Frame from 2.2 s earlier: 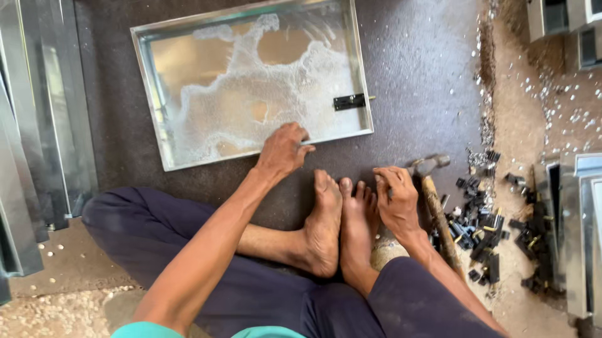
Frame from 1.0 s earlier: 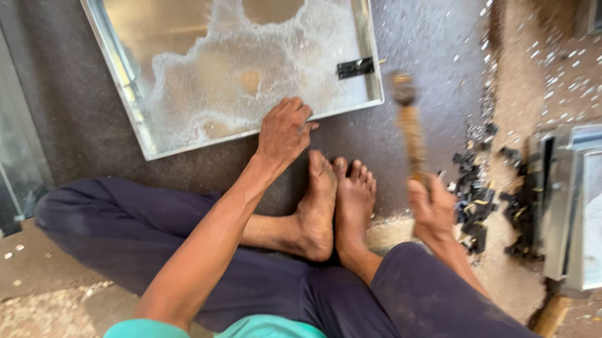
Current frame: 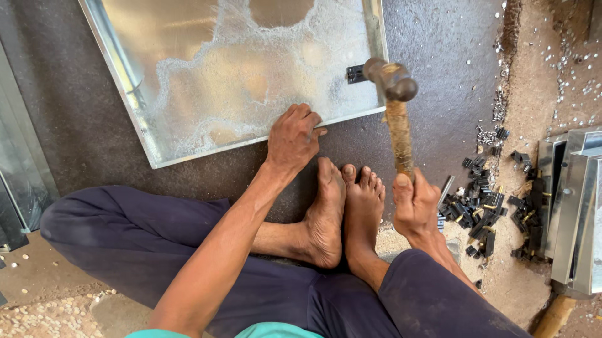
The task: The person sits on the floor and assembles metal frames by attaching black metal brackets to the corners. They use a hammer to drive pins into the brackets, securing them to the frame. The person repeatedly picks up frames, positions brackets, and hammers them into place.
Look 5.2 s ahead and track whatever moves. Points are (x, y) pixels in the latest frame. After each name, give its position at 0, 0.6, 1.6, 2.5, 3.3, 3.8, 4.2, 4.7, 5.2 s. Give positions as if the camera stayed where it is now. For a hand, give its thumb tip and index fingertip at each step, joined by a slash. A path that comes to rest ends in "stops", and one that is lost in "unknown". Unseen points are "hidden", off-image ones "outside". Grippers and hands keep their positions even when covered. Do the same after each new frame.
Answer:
shallow rectangular sheet-metal frame: (240, 64) (265, 63) (261, 55) (254, 62) stops
wooden-handled ball-peen hammer: (399, 131) (459, 154) (458, 150) (447, 143) (420, 129) (513, 146) (413, 145) (397, 132) (442, 117)
small steel rod punch: (446, 190) hidden (331, 83) (366, 80) (372, 81) (371, 78) (378, 79) (343, 28) (345, 19)
left hand: (322, 130)/(315, 126) (373, 65)/(367, 62) (343, 92)/(345, 82) (358, 86)/(368, 74) (358, 86)/(372, 77) (356, 86)/(370, 72) (366, 86)/(372, 83) (356, 68)/(342, 31) (354, 68)/(340, 23)
right hand: (404, 177)/(399, 192) (448, 201)/(436, 207) (390, 98)/(400, 96) (442, 169)/(467, 163) (424, 176)/(418, 183) (458, 201)/(445, 196) (418, 192)/(414, 211) (406, 170)/(400, 191) (428, 170)/(417, 190)

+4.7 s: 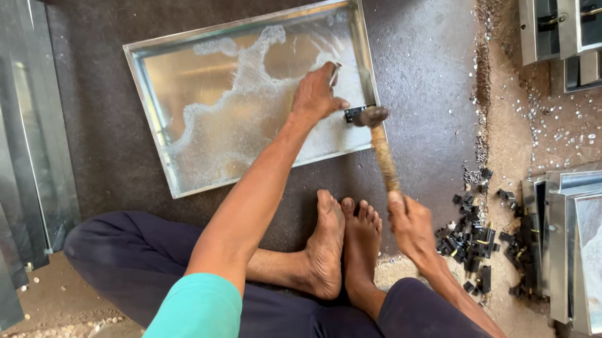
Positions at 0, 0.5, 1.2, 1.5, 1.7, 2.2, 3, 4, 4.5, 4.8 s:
shallow rectangular sheet-metal frame: (254, 98) (254, 98) (254, 98) (254, 98) (254, 98) (254, 98) (247, 106) (296, 90) (291, 117) (273, 123)
wooden-handled ball-peen hammer: (383, 158) (418, 144) (432, 196) (413, 181) (477, 164) (425, 224) (423, 246) stops
small steel rod punch: (335, 74) (336, 68) (335, 121) (344, 201) (344, 201) (344, 201) (311, 191) (368, 215) (398, 227) (398, 227)
left hand: (348, 106)/(334, 77) (346, 106)/(333, 70) (335, 142)/(333, 121) (331, 137)/(312, 131) (327, 135)/(310, 130) (359, 126)/(330, 113) (284, 169)/(277, 162) (225, 142)/(222, 118) (324, 187)/(307, 167) (302, 192)/(292, 185)
right hand: (395, 194)/(391, 214) (414, 193)/(406, 212) (435, 232)/(427, 246) (421, 215)/(418, 238) (453, 219)/(434, 218) (428, 260)/(436, 255) (320, 197)/(326, 191) (344, 138)/(331, 124) (412, 265)/(415, 244) (478, 253)/(489, 244)

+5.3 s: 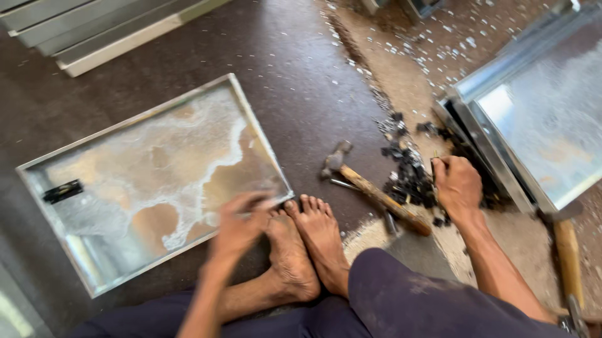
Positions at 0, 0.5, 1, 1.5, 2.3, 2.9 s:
wooden-handled ball-peen hammer: (374, 192) (374, 192) (374, 192) (374, 192) (374, 192) (341, 174)
black latch bracket with brass bolt: (259, 204) (214, 152) (214, 136) (221, 126) (230, 126) (232, 126)
left hand: (270, 206)/(271, 195) (223, 167)/(206, 138) (208, 148)/(204, 128) (211, 141)/(210, 128) (224, 136)/(218, 126) (232, 135)/(221, 127)
right hand: (432, 157)/(441, 160) (368, 128)/(373, 125) (313, 118)/(314, 116) (241, 111)/(230, 95) (284, 160)/(288, 147) (353, 214)/(354, 201)

